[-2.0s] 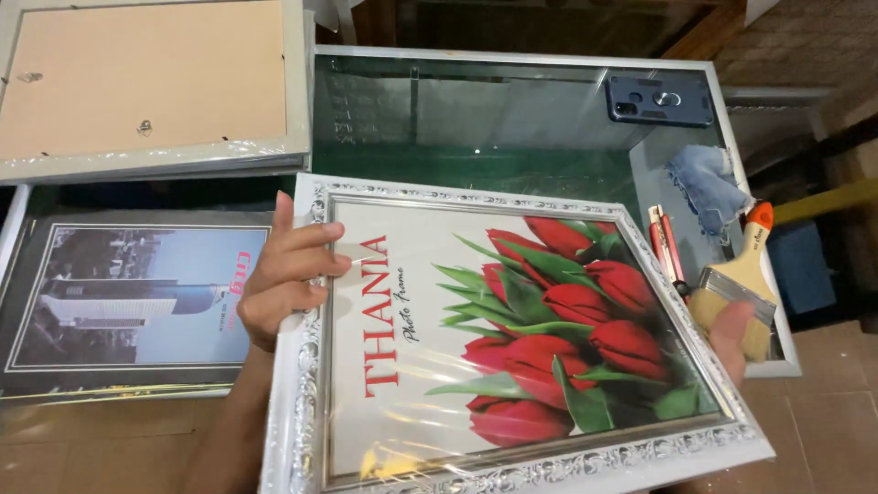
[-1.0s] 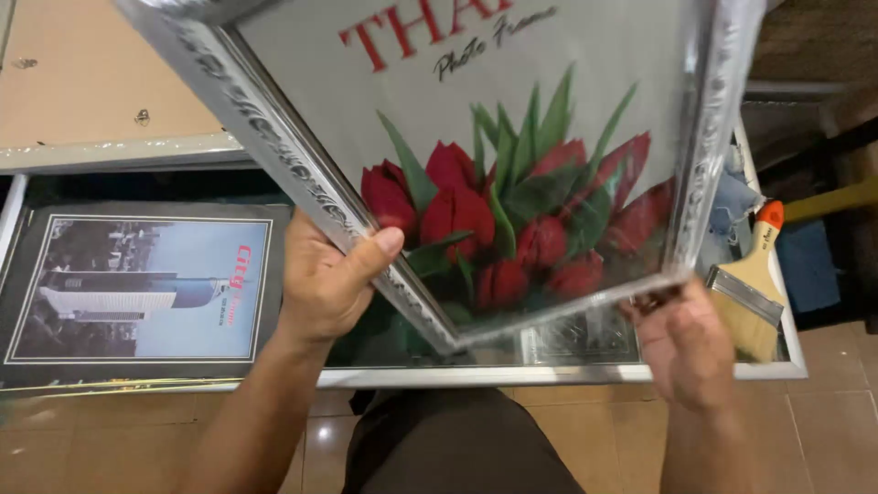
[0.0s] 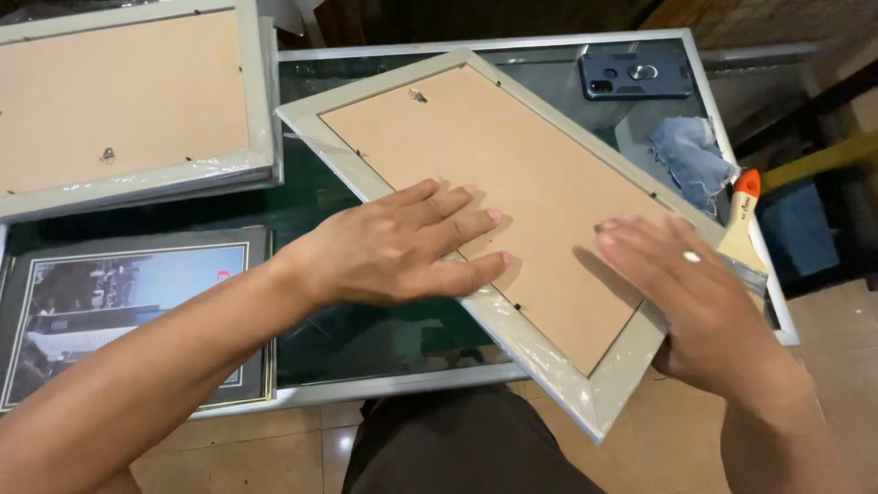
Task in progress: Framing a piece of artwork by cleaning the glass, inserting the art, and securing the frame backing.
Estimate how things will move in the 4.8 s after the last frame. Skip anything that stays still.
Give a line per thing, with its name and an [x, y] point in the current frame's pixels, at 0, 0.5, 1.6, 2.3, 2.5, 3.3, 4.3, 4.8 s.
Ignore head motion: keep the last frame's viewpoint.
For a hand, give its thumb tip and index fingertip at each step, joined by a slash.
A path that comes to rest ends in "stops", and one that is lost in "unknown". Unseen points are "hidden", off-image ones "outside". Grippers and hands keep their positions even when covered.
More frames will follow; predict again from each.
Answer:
white photo frame with red tulip insert: [501, 213] [527, 241] [514, 251] [575, 192] [514, 187] [848, 239] [589, 184] [588, 251]
left hand: [463, 271]/[505, 254] [486, 287]/[539, 264] [493, 310]/[537, 274] [503, 128]/[596, 73] unknown
right hand: [665, 304]/[621, 234] [691, 292]/[701, 268] [687, 265]/[679, 243] [628, 297]/[609, 271] [622, 256]/[611, 217] [842, 401]/[859, 382] [718, 294]/[687, 261] unknown

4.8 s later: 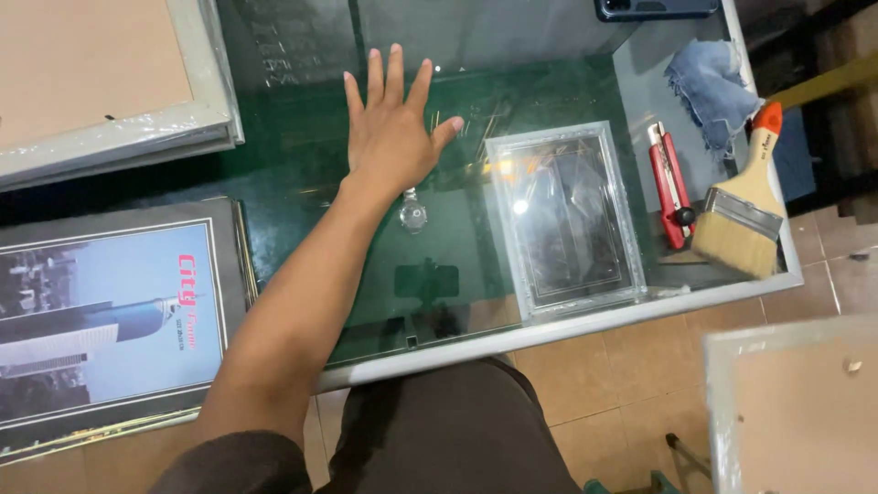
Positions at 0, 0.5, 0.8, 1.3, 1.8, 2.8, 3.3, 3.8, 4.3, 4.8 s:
white photo frame with red tulip insert: [587, 231] [583, 267] [582, 282] [578, 221] [563, 293] stops
plastic-wrapped photo frame with brown backing: [75, 62] [75, 62] [75, 62] [75, 62] [75, 62] [75, 62] [83, 81] [87, 91] [429, 129] [457, 160]

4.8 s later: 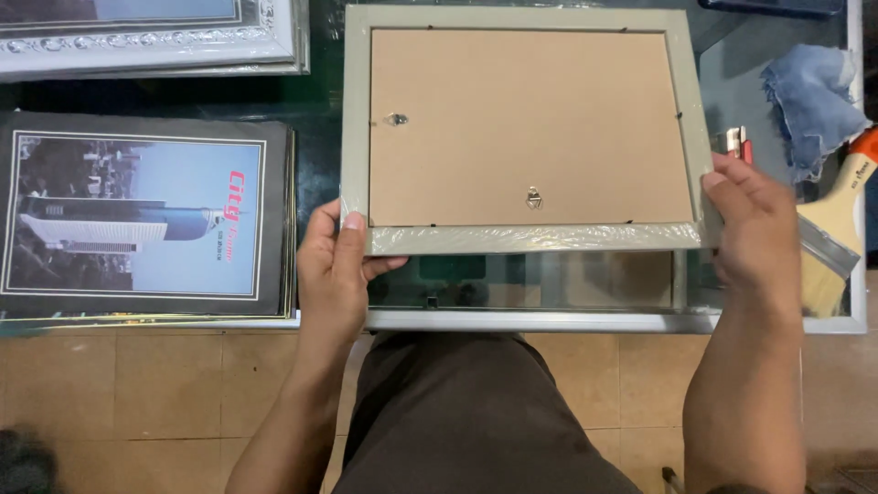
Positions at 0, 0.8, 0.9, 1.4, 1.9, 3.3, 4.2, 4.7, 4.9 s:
plastic-wrapped photo frame with brown backing: [524, 128] [531, 155] stops
red utility knife: [738, 147] [738, 147] [738, 147] [768, 170] [556, 171] [398, 274] [491, 60] [736, 60] [747, 67]
left hand: [352, 214]/[368, 200] [402, 250]/[361, 210] [410, 253]/[351, 201] [427, 259]/[376, 195] [447, 286]/[373, 195] [428, 281]/[368, 190] [440, 279]/[372, 196] stops
right hand: [714, 177]/[699, 157] [684, 232]/[695, 210] [715, 232]/[730, 206] [735, 221]/[766, 186] [574, 217]/[561, 150] [477, 314]/[450, 254] [545, 97]/[516, 75] [780, 106]/[749, 88] [773, 129]/[749, 93]

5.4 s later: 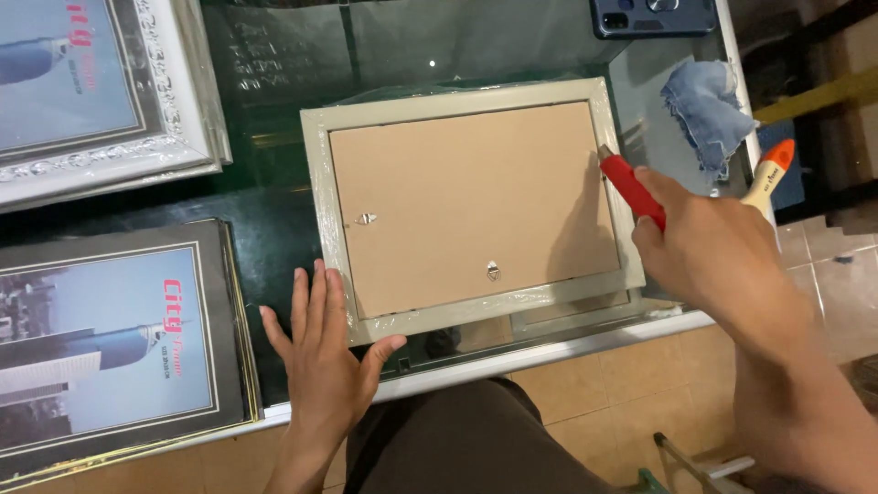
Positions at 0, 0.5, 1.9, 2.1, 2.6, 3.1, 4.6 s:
red utility knife: [634, 191] [672, 297] [399, 339] [402, 317] [617, 266] [679, 243] [621, 138]
right hand: [651, 220]/[650, 170] [694, 327]/[685, 269] [437, 367]/[389, 315] [460, 325]/[402, 304] [660, 266]/[612, 261] [722, 249]/[674, 234] [641, 165]/[628, 124]

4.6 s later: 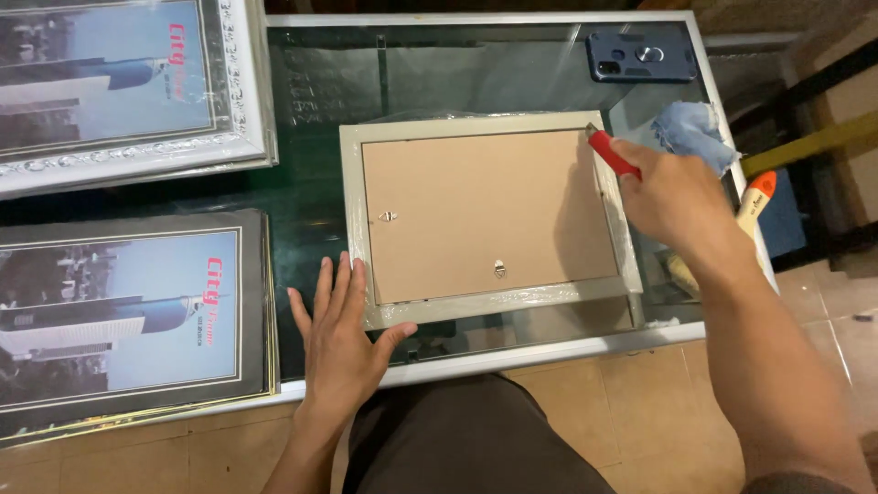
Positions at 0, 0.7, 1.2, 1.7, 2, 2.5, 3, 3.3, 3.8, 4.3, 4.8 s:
red utility knife: [613, 154] [661, 289] [398, 170] [414, 281] [433, 290] [627, 260] [631, 196] [422, 150] [507, 140] [621, 148] [655, 272]
left hand: [413, 328]/[354, 260] [416, 324]/[340, 256] [414, 322]/[337, 253] [412, 322]/[334, 250] [413, 318]/[338, 249] [409, 320]/[336, 249] [410, 322]/[342, 251] [410, 319]/[348, 255] stops
right hand: [631, 176]/[619, 142] [678, 311]/[663, 272] [414, 187]/[403, 153] [434, 299]/[412, 264] [470, 298]/[422, 278] [661, 264]/[627, 256] [673, 210]/[642, 189] [447, 167]/[426, 158] [534, 153]/[516, 139] [640, 162]/[620, 139] [678, 292]/[666, 259]

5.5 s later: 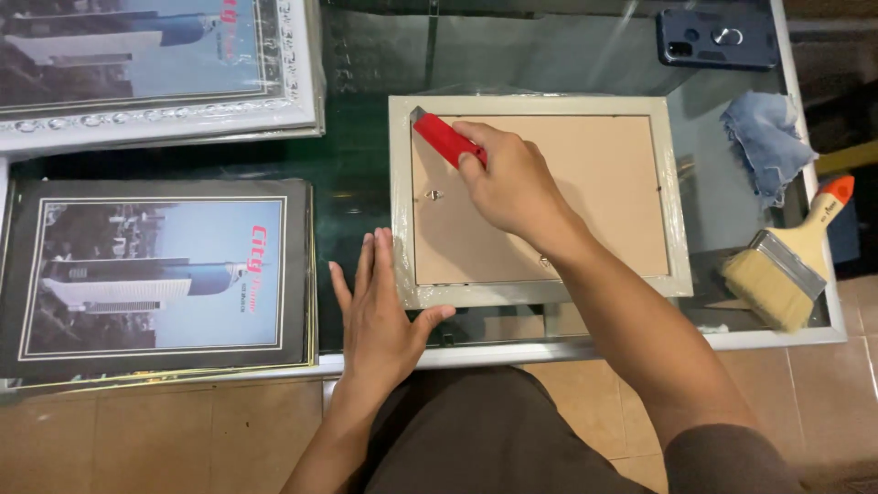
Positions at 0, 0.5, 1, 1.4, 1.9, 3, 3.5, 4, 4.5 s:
red utility knife: [449, 141] [464, 292] [601, 270] [742, 269] [503, 143] [695, 144] [707, 251] [655, 234] [443, 140]
right hand: [467, 158]/[458, 125] [491, 305]/[465, 263] [627, 276]/[596, 256] [772, 278]/[735, 263] [535, 161]/[518, 142] [718, 159]/[699, 133] [736, 277]/[722, 239] [671, 259]/[662, 215] [456, 155]/[450, 124]

